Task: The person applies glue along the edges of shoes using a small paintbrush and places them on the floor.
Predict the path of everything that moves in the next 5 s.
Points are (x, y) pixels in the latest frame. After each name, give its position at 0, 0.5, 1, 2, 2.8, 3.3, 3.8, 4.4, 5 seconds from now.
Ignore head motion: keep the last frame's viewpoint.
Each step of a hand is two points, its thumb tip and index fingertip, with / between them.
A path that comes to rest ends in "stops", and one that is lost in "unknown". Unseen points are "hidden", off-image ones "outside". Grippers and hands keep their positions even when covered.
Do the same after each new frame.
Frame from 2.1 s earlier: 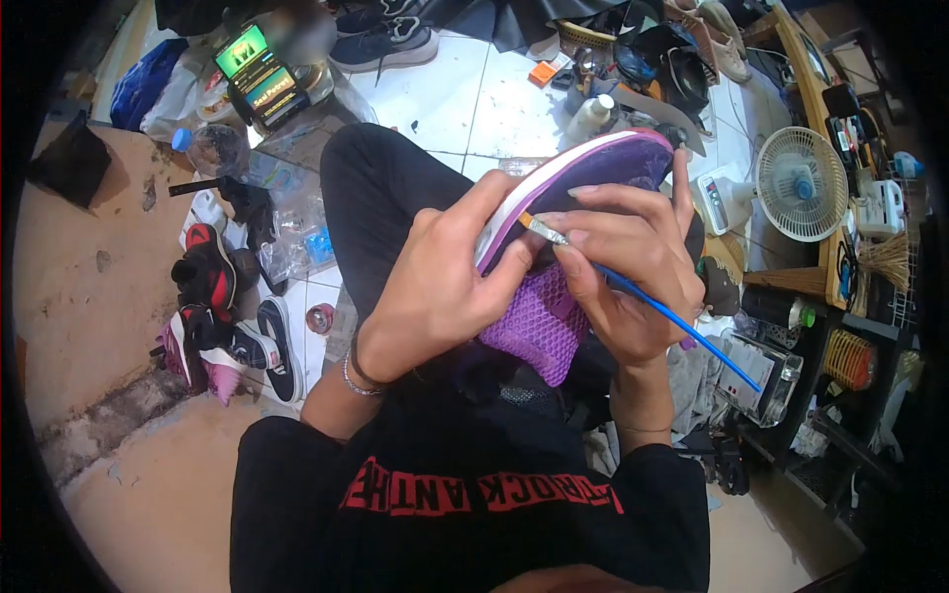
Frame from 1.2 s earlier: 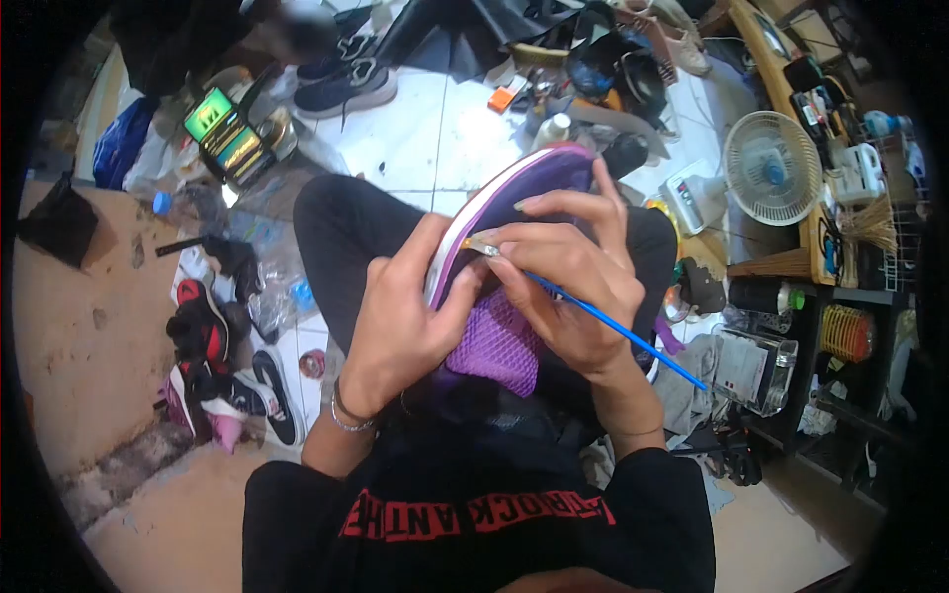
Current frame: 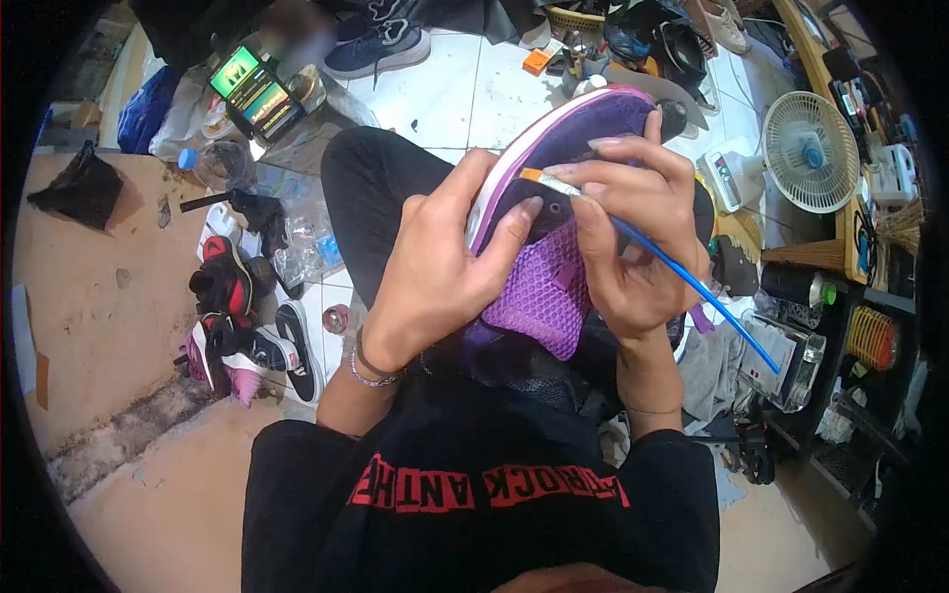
purple sneaker with white sole: (555, 219) (554, 220) (553, 207) (557, 204) (533, 184) (521, 183) (519, 186) (512, 188) (500, 189)
small blue paintbrush: (652, 252) (642, 262) (633, 261) (646, 229) (638, 201) (629, 212) (628, 220) (608, 234) (592, 256)
left hand: (528, 208)/(516, 185) (526, 210)/(514, 180) (521, 202)/(511, 168) (528, 193)/(511, 162) (519, 177)/(503, 158) (513, 178)/(500, 156) (512, 180)/(497, 161) (496, 181)/(489, 155) (489, 185)/(481, 156)
right hand: (554, 201)/(577, 192) (545, 212)/(565, 209) (533, 211)/(546, 201) (550, 168)/(560, 151) (538, 146)/(547, 133) (533, 167)/(545, 153) (529, 177)/(537, 165) (504, 194)/(508, 181) (490, 197)/(495, 190)

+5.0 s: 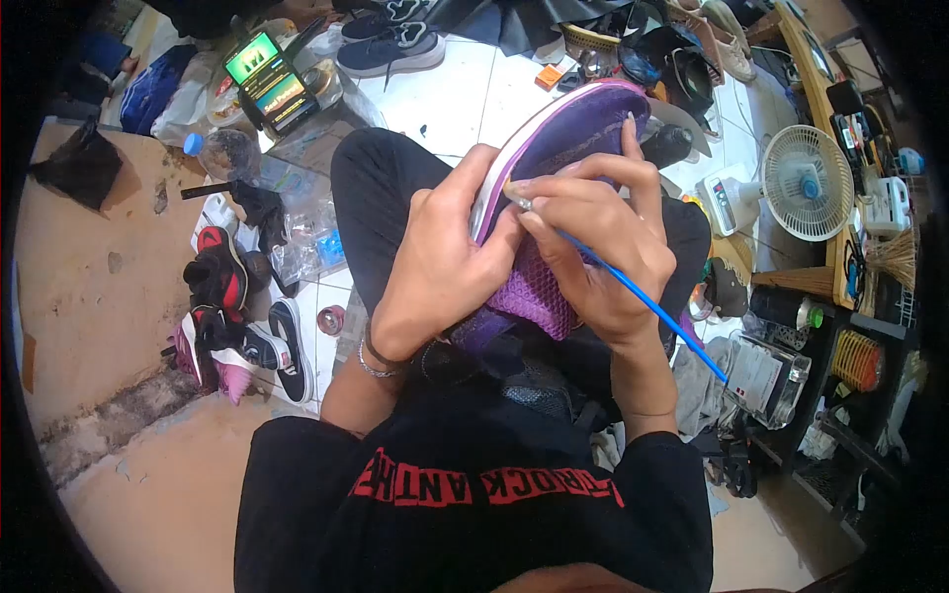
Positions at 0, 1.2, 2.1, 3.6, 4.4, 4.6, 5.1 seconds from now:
purple sneaker with white sole: (549, 212) (564, 282) (409, 275) (418, 252) stops
small blue paintbrush: (620, 279) (714, 166) (592, 254) (674, 252) (679, 306) (680, 306) (660, 303)
left hand: (522, 203)/(515, 173) (514, 282)/(530, 216) (368, 266)/(389, 264) (572, 244)/(583, 202) (586, 307)/(597, 282) (588, 307)/(602, 283) (561, 285)/(559, 276)
right hand: (526, 215)/(537, 210) (711, 146)/(698, 136) (570, 283)/(577, 239) (661, 252)/(598, 233) (683, 301)/(624, 283) (679, 300)/(625, 281) (657, 299)/(605, 286)

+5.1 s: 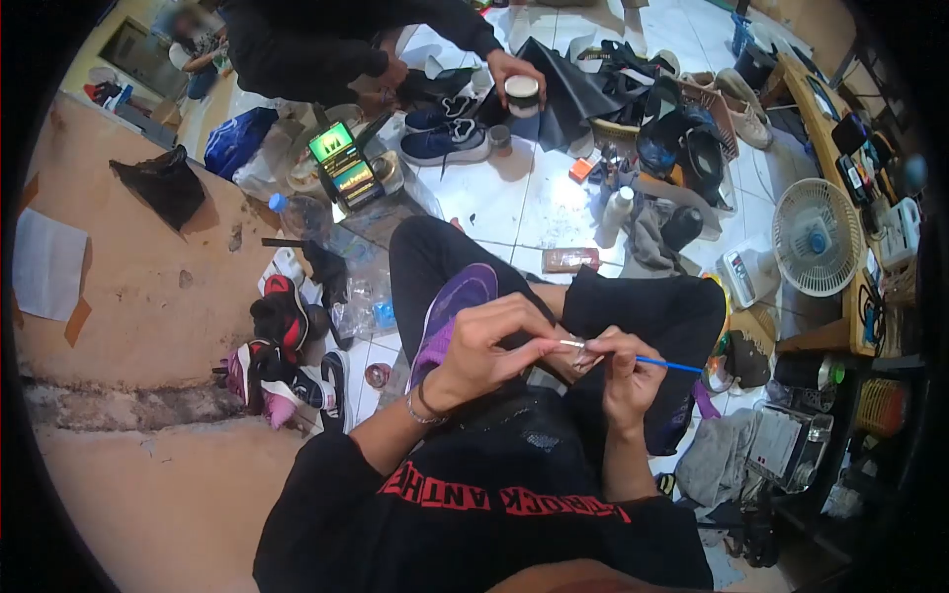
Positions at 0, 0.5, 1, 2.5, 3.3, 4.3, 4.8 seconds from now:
purple sneaker with white sole: (449, 319) (449, 319) (449, 319) (449, 319) (462, 369) (487, 342) (487, 342)
small blue paintbrush: (632, 356) (633, 349) (634, 356) (692, 302) (556, 312) (581, 279) (580, 272)
left hand: (552, 341)/(548, 334) (563, 391)/(553, 373) (562, 408)/(561, 390) (437, 198)/(450, 210) (400, 319)/(391, 320) (535, 183)/(534, 150) (528, 164)/(518, 127)
right hand: (625, 351)/(589, 344) (629, 348)/(594, 359) (633, 357)/(602, 371) (708, 296)/(679, 285) (539, 303)/(535, 288) (578, 266)/(563, 286) (580, 260)/(568, 279)

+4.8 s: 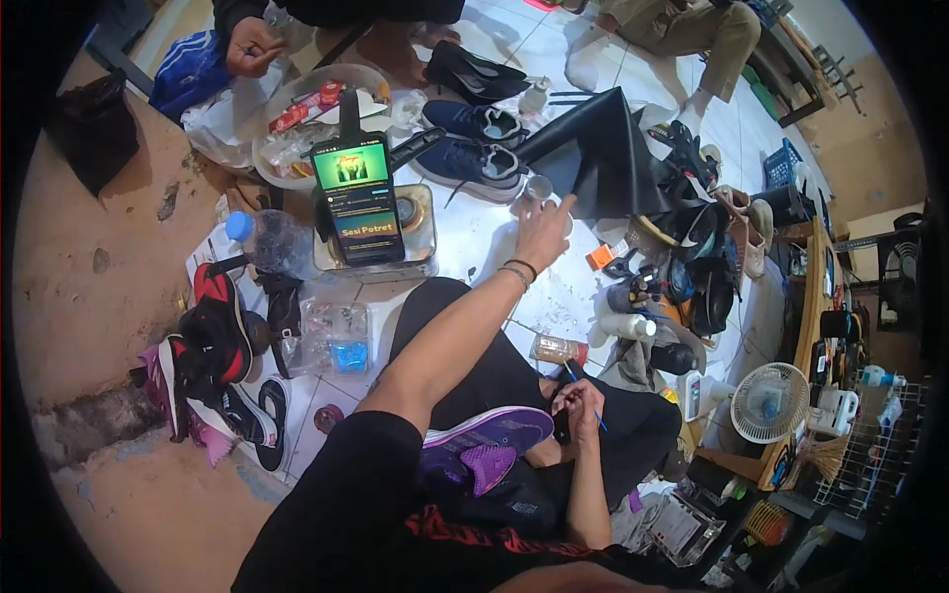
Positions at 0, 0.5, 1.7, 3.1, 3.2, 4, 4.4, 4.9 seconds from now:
purple sneaker with white sole: (479, 448) (479, 448) (479, 448) (480, 477) (486, 482) (446, 531) (467, 512) (473, 478)
small blue paintbrush: (584, 394) (586, 395) (590, 407) (579, 443) (582, 449) (551, 503) (562, 478) (565, 441)
left hand: (563, 244)/(572, 199) (548, 243)/(551, 197) (552, 231)/(527, 189) (323, 395)/(333, 409) (332, 395)/(335, 405) (381, 417)/(381, 427) (412, 441)/(410, 456) (435, 413)/(432, 436)
right hand: (590, 387)/(567, 393) (590, 387)/(567, 393) (582, 391)/(562, 399) (553, 443)/(557, 429) (559, 450)/(564, 437) (519, 507)/(529, 488) (534, 489)/(541, 467) (542, 456)/(545, 433)

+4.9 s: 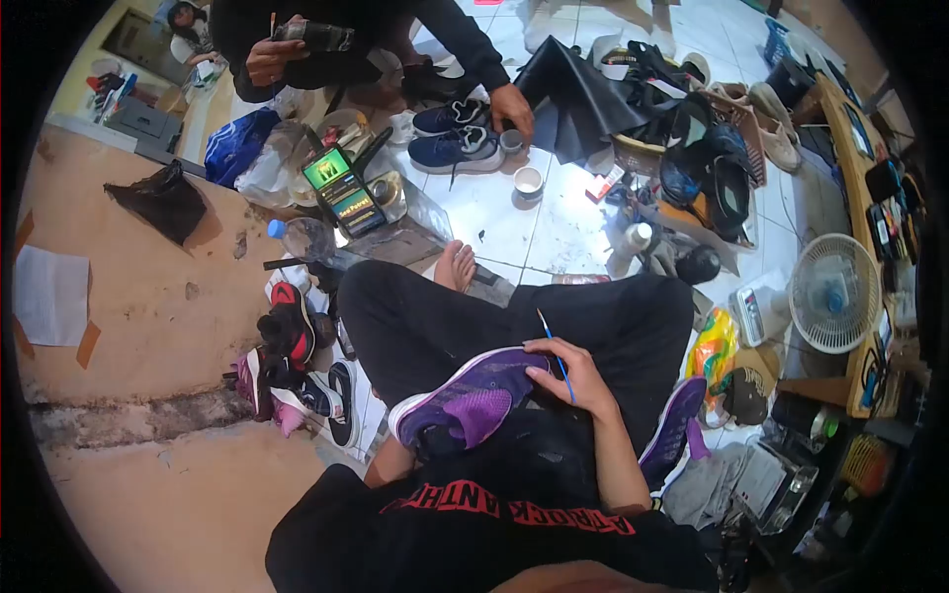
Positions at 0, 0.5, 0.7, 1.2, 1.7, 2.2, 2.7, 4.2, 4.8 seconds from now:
purple sneaker with white sole: (469, 400) (468, 380) (467, 382) (469, 389) (465, 400) (436, 451) (498, 441) (732, 130) (737, 105)
purple sneaker with white sole: (673, 431) (673, 431) (673, 431) (673, 431) (673, 431) (673, 431) (673, 431) (838, 183) (765, 132)
small blue paintbrush: (556, 356) (555, 335) (555, 337) (558, 347) (555, 353) (513, 409) (583, 457) (885, 229) (771, 149)
left hand: (433, 342)/(435, 365) (350, 306)/(360, 326) (346, 294)/(354, 313) (376, 269)/(375, 280) (371, 280)/(360, 300) (373, 316)/(378, 333) (444, 404)/(448, 366) (713, 119)/(716, 104) (740, 93)/(734, 93)
right hand: (531, 372)/(533, 349) (532, 355)/(533, 334) (531, 356)/(530, 336) (533, 367)/(532, 345) (530, 374)/(526, 350) (479, 420)/(473, 390) (534, 464)/(544, 438) (869, 220)/(871, 228) (761, 146)/(773, 144)

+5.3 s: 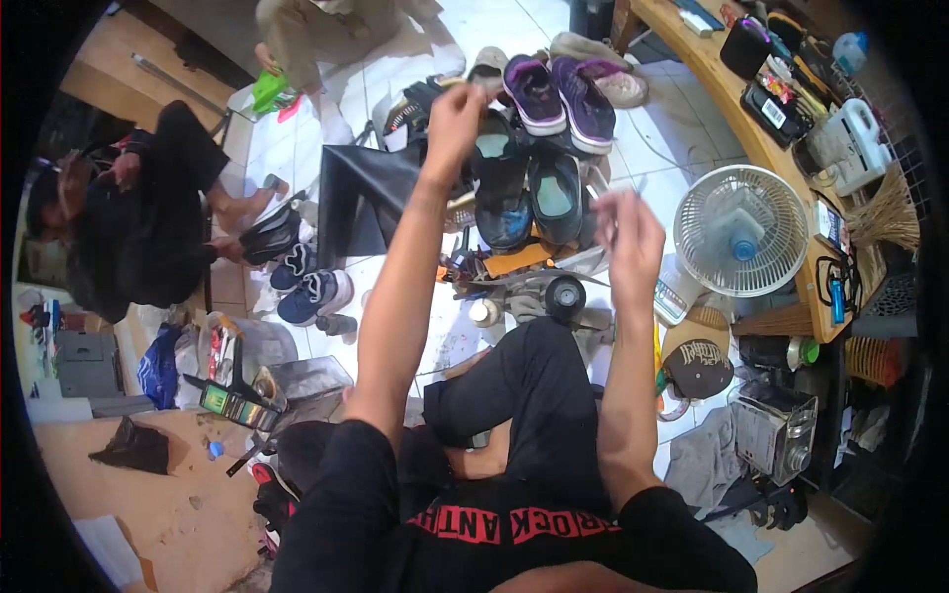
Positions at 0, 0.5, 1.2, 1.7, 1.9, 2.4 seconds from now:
small blue paintbrush: (623, 211) (494, 464) (423, 553) outside outside outside
left hand: (480, 89)/(489, 100) (460, 495)/(464, 481) (397, 559)/(389, 545) outside outside outside
right hand: (623, 195)/(595, 208) (500, 452)/(483, 455) (413, 552)/(417, 549) outside outside outside/(585, 590)

